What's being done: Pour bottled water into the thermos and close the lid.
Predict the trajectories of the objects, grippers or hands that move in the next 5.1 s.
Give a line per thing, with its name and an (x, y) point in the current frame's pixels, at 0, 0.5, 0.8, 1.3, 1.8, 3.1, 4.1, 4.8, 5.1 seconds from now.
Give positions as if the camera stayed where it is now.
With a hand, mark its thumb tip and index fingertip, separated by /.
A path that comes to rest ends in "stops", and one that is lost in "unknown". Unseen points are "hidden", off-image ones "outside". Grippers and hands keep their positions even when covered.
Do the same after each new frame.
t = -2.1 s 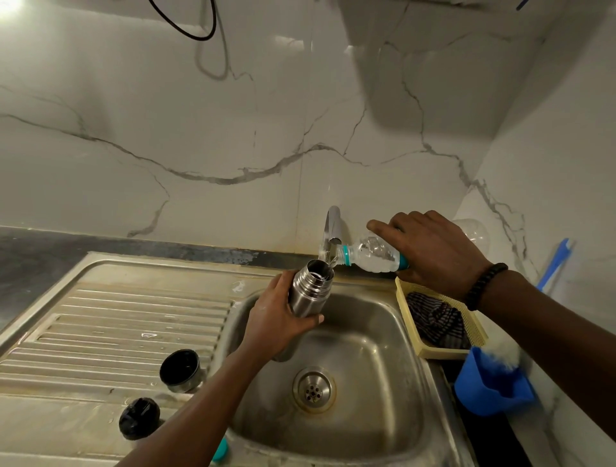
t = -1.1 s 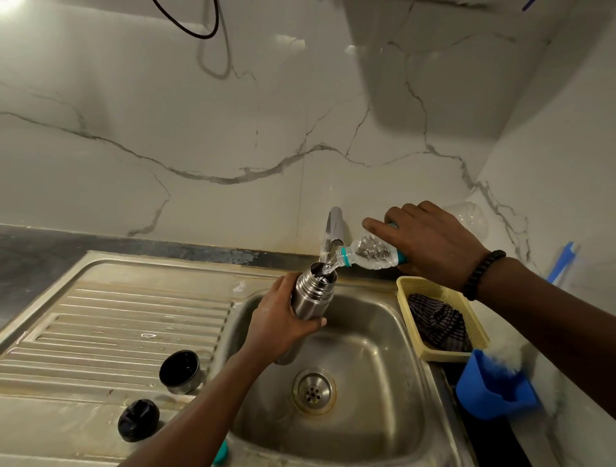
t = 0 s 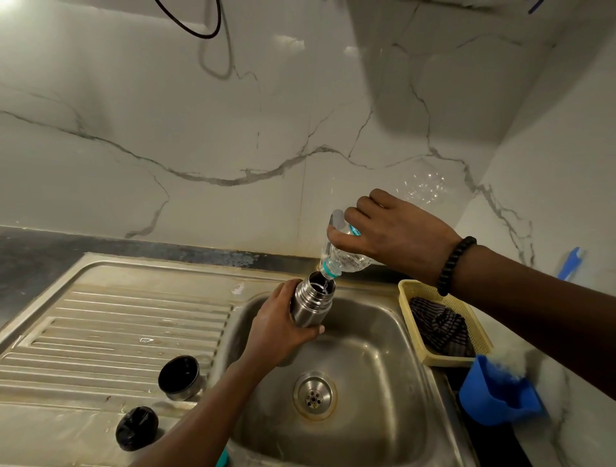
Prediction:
steel thermos flask: (306, 316) (303, 312) (292, 309) (244, 295) (195, 296) (184, 298) stops
clear plastic water bottle: (390, 227) (387, 264) (345, 294) (306, 328) (284, 334) (252, 367) (291, 372) (306, 358) (310, 389)
teal bottle cap: (222, 458) (222, 458) (222, 458) (222, 458) (222, 458) (217, 456) (264, 310) (283, 312) (294, 312)
left hand: (326, 328)/(304, 279) (323, 325)/(301, 278) (314, 318)/(289, 275) (265, 298)/(236, 264) (216, 293)/(188, 268) outside/(225, 422) (265, 315)/(264, 309) (285, 315)/(287, 298) (292, 315)/(302, 295)
right hand: (380, 240)/(337, 221) (378, 278)/(354, 242) (320, 305)/(344, 265) (287, 331)/(314, 294) (270, 338)/(298, 298) (246, 367)/(274, 328) (275, 374)/(298, 328) (285, 361)/(308, 317) (302, 373)/(289, 328)

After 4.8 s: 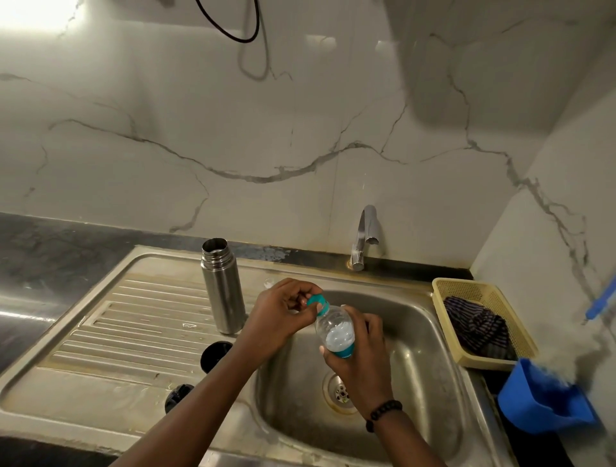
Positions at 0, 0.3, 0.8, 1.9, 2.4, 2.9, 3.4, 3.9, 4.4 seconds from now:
steel thermos flask: (223, 289) (223, 289) (223, 289) (223, 289) (223, 289) (222, 285) (236, 278) (262, 294) (297, 338)
clear plastic water bottle: (341, 345) (348, 369) (343, 360) (273, 258) stops
teal bottle cap: (317, 302) (328, 301) (319, 292) (276, 232) (274, 230) stops
black thermos stopper: (178, 398) (178, 398) (178, 398) (178, 398) (178, 398) (178, 398) (178, 399) (178, 362) (246, 281)
left hand: (318, 305)/(321, 289) (326, 305)/(336, 286) (307, 294)/(320, 278) (223, 337)/(225, 329) (219, 331)/(221, 325) (190, 338)/(190, 340) (191, 418)/(186, 358) (198, 379)/(185, 349) (247, 291)/(241, 271)
right hand: (317, 351)/(340, 309) (336, 361)/(322, 318) (336, 344)/(316, 327) (267, 268)/(283, 248) (266, 273)/(286, 251) (197, 303)/(234, 256) (213, 288)/(236, 258) (237, 306)/(261, 269) (275, 350)/(293, 305)

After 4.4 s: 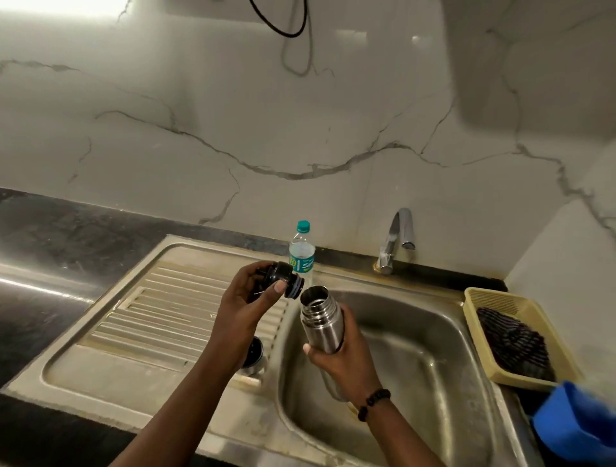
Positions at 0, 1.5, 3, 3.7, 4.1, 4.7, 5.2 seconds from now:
steel thermos flask: (326, 339) (364, 345) (375, 339) (381, 338) (384, 335) (388, 334) (393, 332)
black thermos stopper: (282, 279) (353, 289) (370, 281) (376, 279) (381, 277) (388, 272) (395, 270)
left hand: (284, 290)/(277, 268) (377, 306)/(355, 275) (374, 296)/(371, 266) (400, 293)/(383, 265) (403, 289)/(378, 263) (407, 281)/(375, 249) (419, 281)/(395, 256)
right hand: (305, 349)/(325, 306) (339, 346)/(360, 305) (351, 339)/(373, 300) (355, 336)/(378, 301) (359, 333)/(382, 291) (363, 329)/(388, 288) (368, 325)/(395, 287)

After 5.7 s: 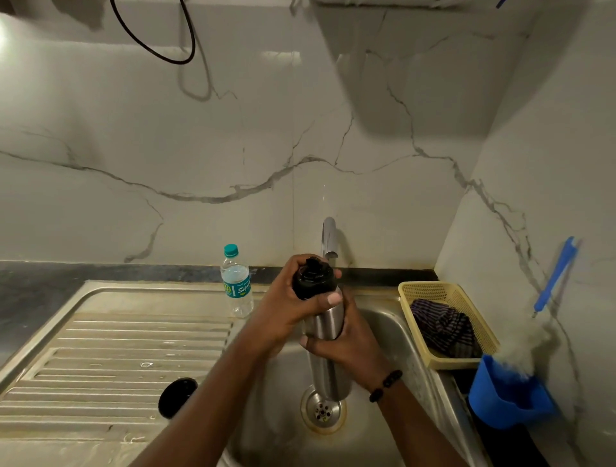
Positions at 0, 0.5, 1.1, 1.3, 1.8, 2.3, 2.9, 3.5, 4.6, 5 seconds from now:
steel thermos flask: (325, 337) (327, 341) (328, 335) (328, 334) (331, 333) (324, 340) (283, 374) (279, 382) (325, 363) (331, 351)
black thermos stopper: (314, 277) (322, 278) (317, 270) (320, 272) (331, 283) (317, 291) (279, 323) (276, 333) hidden hidden
steel cup lid with black lining: (177, 398) (177, 398) (177, 398) (177, 398) (177, 398) (177, 398) (177, 398) (172, 376) (309, 308) (324, 292)
left hand: (338, 298)/(324, 266) (352, 295)/(340, 273) (346, 284)/(329, 264) (350, 291)/(336, 267) (322, 265)/(321, 270) (310, 266)/(308, 277) (209, 356)/(185, 349) (199, 396)/(176, 367) (323, 331)/(309, 282) (328, 307)/(314, 269)
right hand: (298, 339)/(320, 283) (302, 350)/(315, 298) (296, 339)/(323, 280) (299, 335)/(326, 278) (306, 331)/(332, 285) (298, 344)/(321, 296) (253, 379)/(282, 335) (249, 392)/(279, 342) (296, 359)/(315, 316) (303, 346)/(328, 299)

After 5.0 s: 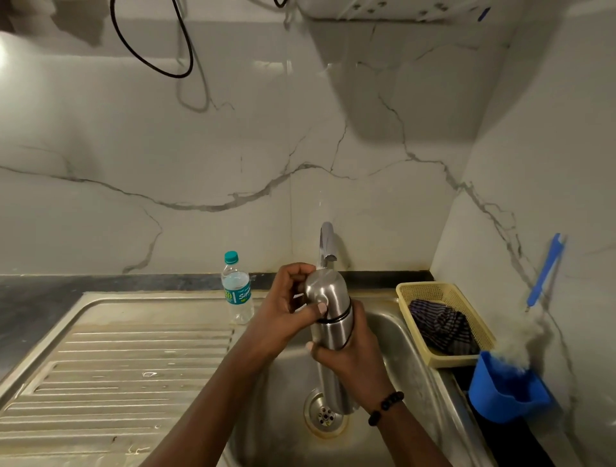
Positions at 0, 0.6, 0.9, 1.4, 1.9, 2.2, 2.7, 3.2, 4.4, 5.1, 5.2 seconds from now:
steel thermos flask: (335, 351) (335, 342) (336, 342) (335, 337) (339, 334) (339, 323) (343, 329) (340, 328) (345, 314) (323, 341) (313, 342)
steel cup lid with black lining: (327, 293) (326, 278) (332, 276) (328, 272) (336, 266) (326, 262) (334, 263) (331, 258) (332, 253) (322, 276) (306, 281)
left hand: (331, 308)/(316, 272) (357, 297)/(324, 254) (346, 293)/(329, 256) (345, 289)/(318, 260) (343, 284)/(323, 254) (362, 276)/(325, 252) (345, 288)/(321, 250) (347, 277)/(319, 247) (366, 259)/(337, 243) (354, 306)/(325, 270) (337, 303)/(307, 273)
right hand: (307, 348)/(330, 300) (306, 337)/(329, 296) (309, 338)/(329, 292) (306, 331)/(327, 284) (313, 325)/(334, 281) (310, 319)/(337, 276) (314, 325)/(336, 278) (309, 323)/(331, 271) (309, 312)/(338, 273) (298, 329)/(321, 293) (283, 332)/(307, 295)

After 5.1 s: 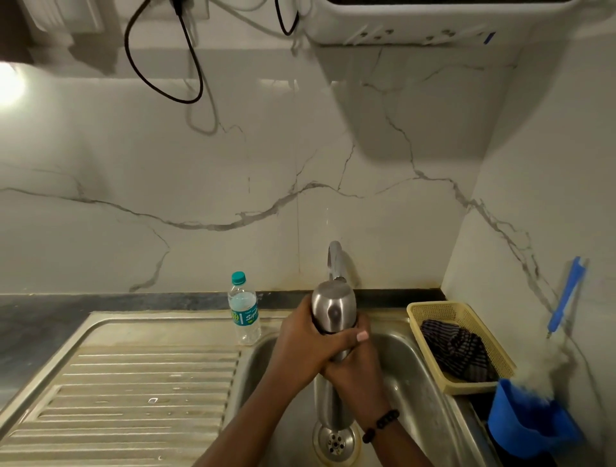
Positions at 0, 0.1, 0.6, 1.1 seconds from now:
steel thermos flask: (334, 371) (324, 371) (216, 381) (178, 402)
steel cup lid with black lining: (333, 304) (317, 308) (209, 327) (170, 347)
left hand: (366, 334)/(335, 295) (349, 330)/(317, 298) (241, 340)/(213, 321) (202, 358)/(175, 346)
right hand: (308, 356)/(331, 319) (292, 360)/(317, 320) (218, 400)/(241, 351) (211, 409)/(231, 364)

